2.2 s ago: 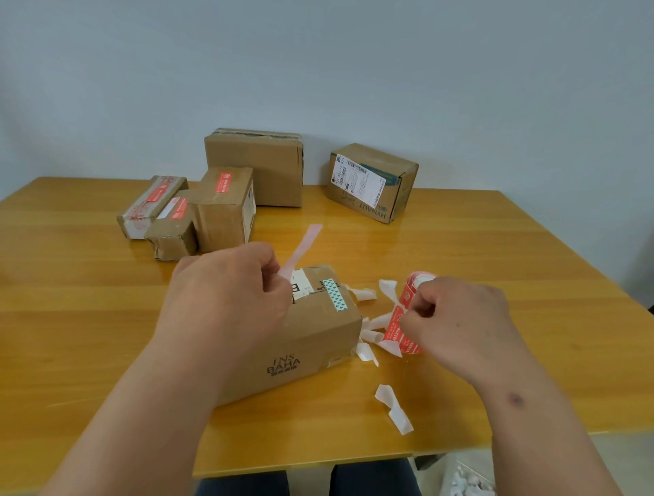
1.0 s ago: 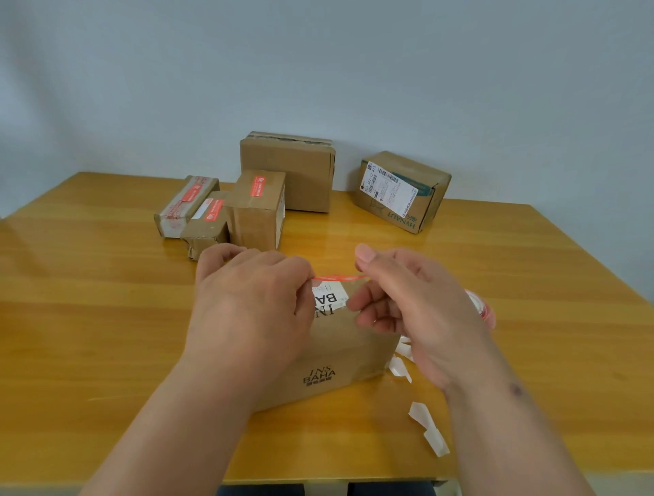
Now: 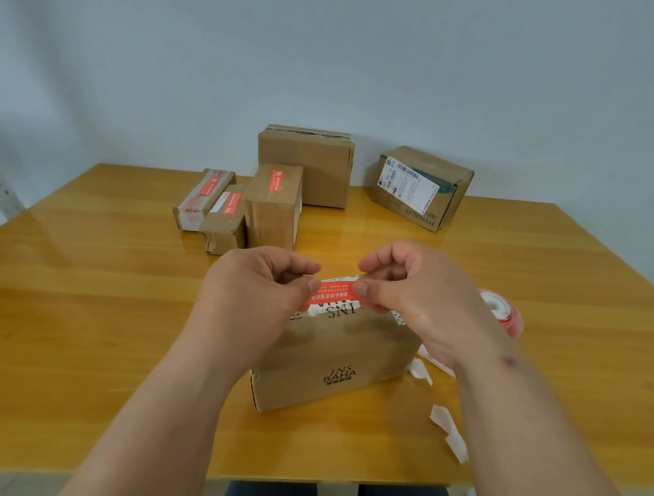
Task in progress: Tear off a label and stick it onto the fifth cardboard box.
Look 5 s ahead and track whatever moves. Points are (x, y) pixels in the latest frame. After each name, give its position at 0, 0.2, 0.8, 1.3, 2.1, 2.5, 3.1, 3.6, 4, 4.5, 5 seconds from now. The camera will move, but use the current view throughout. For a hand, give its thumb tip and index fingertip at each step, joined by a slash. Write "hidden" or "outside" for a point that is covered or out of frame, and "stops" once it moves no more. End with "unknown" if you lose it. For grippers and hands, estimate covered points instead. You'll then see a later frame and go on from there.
brown BAHA cardboard box: (333, 348) (333, 348) (333, 348) (333, 348) (333, 348) (333, 348) (333, 348) (333, 348) (333, 348) (333, 348) (309, 333)
red sticker label: (333, 291) (334, 295) (341, 300) (339, 306) stops
left hand: (316, 277)/(324, 268) (317, 283)/(323, 271) (327, 295)/(326, 271) (311, 292)/(315, 253) (316, 291)/(314, 264) (324, 282)/(317, 266) (325, 299)/(320, 270) (332, 306)/(320, 271) (296, 302)/(310, 269) (304, 310)/(312, 272) (327, 340)/(306, 269)
right hand: (345, 286)/(357, 268) (349, 275)/(356, 276) (363, 268)/(362, 260) (357, 281)/(351, 271) (353, 286)/(354, 274) (362, 277)/(373, 254) (362, 293)/(370, 263) (356, 297)/(372, 265) (375, 284)/(377, 264) (363, 295)/(371, 268) (337, 348)/(344, 265)

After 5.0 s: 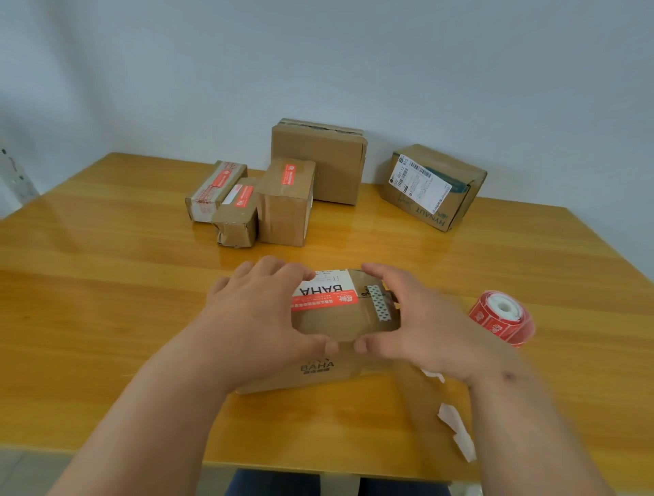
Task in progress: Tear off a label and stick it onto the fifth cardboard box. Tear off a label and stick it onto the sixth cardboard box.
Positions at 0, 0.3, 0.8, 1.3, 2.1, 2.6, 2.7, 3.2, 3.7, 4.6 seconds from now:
brown BAHA cardboard box: (319, 327) (249, 297) (174, 290) (172, 236) (191, 239) stops
roll of red labels: (501, 319) (501, 319) (501, 319) (501, 319) (489, 334) (475, 327) (477, 328) (477, 319) (480, 318) (485, 317)
red sticker label: (324, 300) (255, 270) (161, 256) (158, 203) (208, 195) (208, 195) (208, 195) hidden hidden hidden
left hand: (341, 334)/(320, 264) (290, 302)/(255, 251) (203, 313)/(162, 257) (172, 228)/(148, 205) (466, 307)/(465, 286) (481, 332)/(491, 339) (480, 329)/(490, 340) (476, 328)/(483, 347) (479, 327)/(482, 342) (486, 317)/(482, 343)
right hand: (350, 343)/(358, 262) (273, 300)/(285, 241) (198, 266)/(209, 235) (193, 267)/(198, 215) (464, 326)/(481, 306) (479, 339)/(485, 344) (479, 337)/(482, 343) (484, 342)/(490, 356) (482, 348)/(490, 350) (483, 341)/(500, 346)

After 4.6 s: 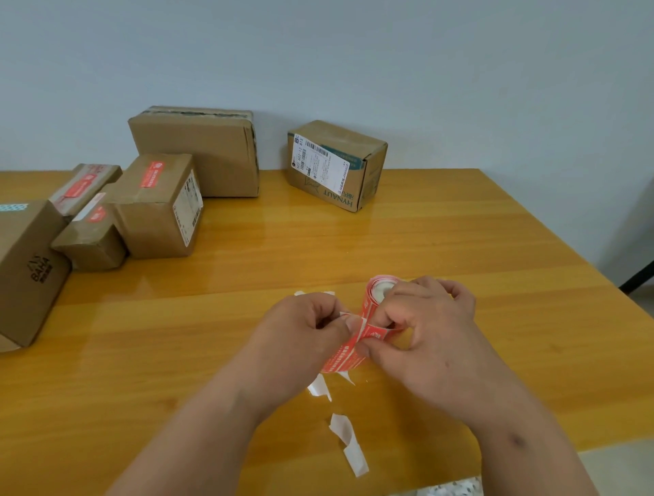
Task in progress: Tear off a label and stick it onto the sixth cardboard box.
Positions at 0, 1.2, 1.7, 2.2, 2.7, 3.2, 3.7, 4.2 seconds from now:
roll of red labels: (380, 305) (382, 300) (384, 299) (385, 298) stops
red sticker label: (347, 335) (353, 321) (354, 317) (362, 318) (353, 310) (361, 314) (355, 310) (356, 304)
left hand: (359, 313)/(354, 345) (363, 312)/(353, 340) (367, 315)/(358, 338) (369, 316)/(357, 340) (361, 307)/(351, 337) (367, 316)/(358, 336) (361, 307)/(355, 334) (356, 308)/(352, 329)
right hand: (355, 343)/(376, 343) (353, 341)/(371, 341) (348, 340)/(368, 334) (353, 340)/(382, 343) (342, 342)/(363, 331) (342, 345)/(361, 331) (351, 336)/(376, 342) (351, 335)/(372, 340)

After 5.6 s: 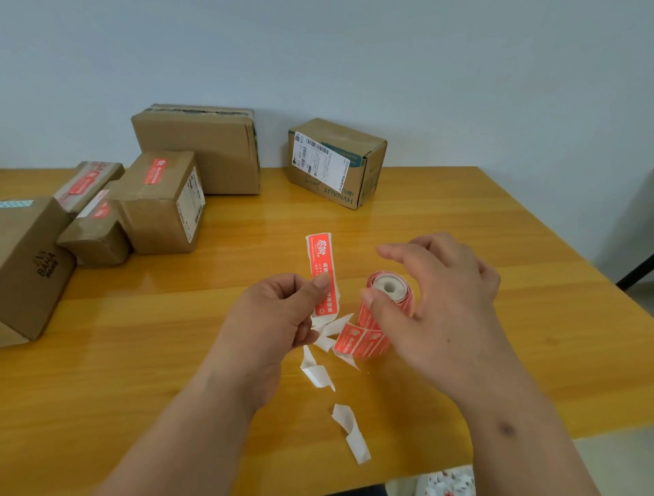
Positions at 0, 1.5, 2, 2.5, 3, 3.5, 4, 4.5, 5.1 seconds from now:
HYNAUT cardboard box with shipping label: (336, 164) (336, 164) (336, 164) (336, 164) (336, 164) (336, 164) (336, 164) (336, 154) (323, 190)
red sticker label: (323, 274) (322, 278) (263, 291) (294, 263) (318, 281) (306, 296) (287, 189) (310, 158) (257, 79)
white backing paper strip: hidden (342, 268) (345, 289) (337, 320) (327, 326) stops
left hand: (332, 275)/(324, 304) (318, 307)/(315, 318) (257, 273)/(257, 296) (261, 258)/(247, 291) (282, 270)/(260, 284) (288, 277)/(298, 273) (256, 188)/(265, 175) (293, 146)/(285, 131) (298, 126)/(265, 76)
right hand: (363, 292)/(369, 248) (308, 310)/(309, 335) (362, 302)/(358, 320) (334, 298)/(330, 306) (326, 283)/(324, 260) (327, 291)/(313, 275) (344, 187)/(341, 189) (342, 176)/(346, 148) (358, 162)/(361, 140)

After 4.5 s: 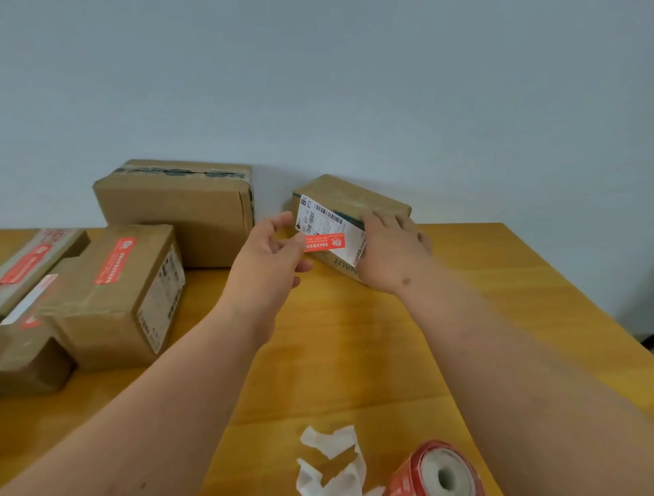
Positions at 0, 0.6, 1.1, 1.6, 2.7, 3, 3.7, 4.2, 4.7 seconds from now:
HYNAUT cardboard box with shipping label: (352, 225) (335, 271) (292, 331) outside outside stops
red sticker label: (322, 242) (256, 155) (263, 256) (46, 452) (67, 457) (91, 452) (116, 451) (120, 453) (122, 452)
left hand: (300, 230)/(291, 207) (310, 214)/(266, 150) (235, 260)/(195, 205) outside (2, 443)/(11, 470) (27, 444)/(49, 451) (66, 446)/(52, 390) (61, 452)/(38, 398) (79, 434)/(40, 381)
right hand: (360, 256)/(364, 218) (381, 243)/(384, 212) (332, 291)/(344, 256) (209, 466)/(241, 388) (141, 390)/(135, 456) (160, 388)/(157, 434) (149, 403)/(175, 419) (123, 433)/(185, 412) (114, 415)/(214, 329)

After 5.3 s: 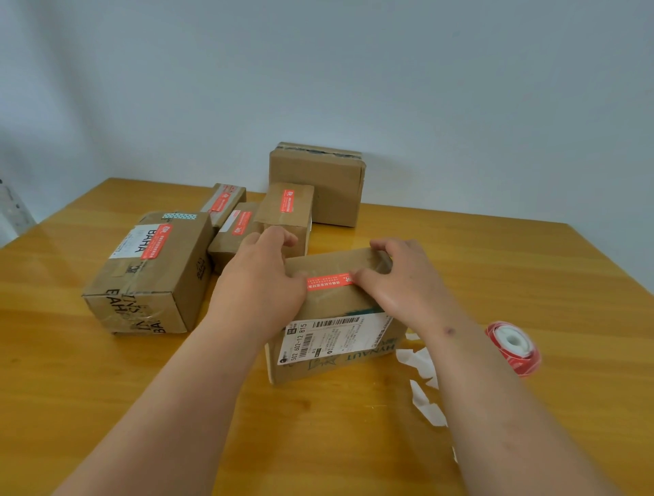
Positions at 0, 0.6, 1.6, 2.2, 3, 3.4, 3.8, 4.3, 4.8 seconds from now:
roll of red labels: (512, 349) (512, 349) (512, 349) (512, 349) (512, 349) (512, 349) (512, 349) (519, 363) (529, 361)
left hand: (306, 268)/(296, 231) (315, 271)/(299, 233) (291, 266)/(290, 227) (277, 267)/(277, 229) (240, 278)/(243, 274) (267, 275)/(262, 264) (407, 300)/(414, 271) (489, 374)/(498, 343) (502, 368)/(510, 391)
right hand: (355, 265)/(368, 235) (352, 268)/(371, 238) (365, 259)/(377, 239) (373, 263)/(383, 241) (383, 303)/(384, 270) (391, 277)/(393, 271) (494, 325)/(478, 307) (500, 380)/(500, 382) (506, 381)/(501, 383)

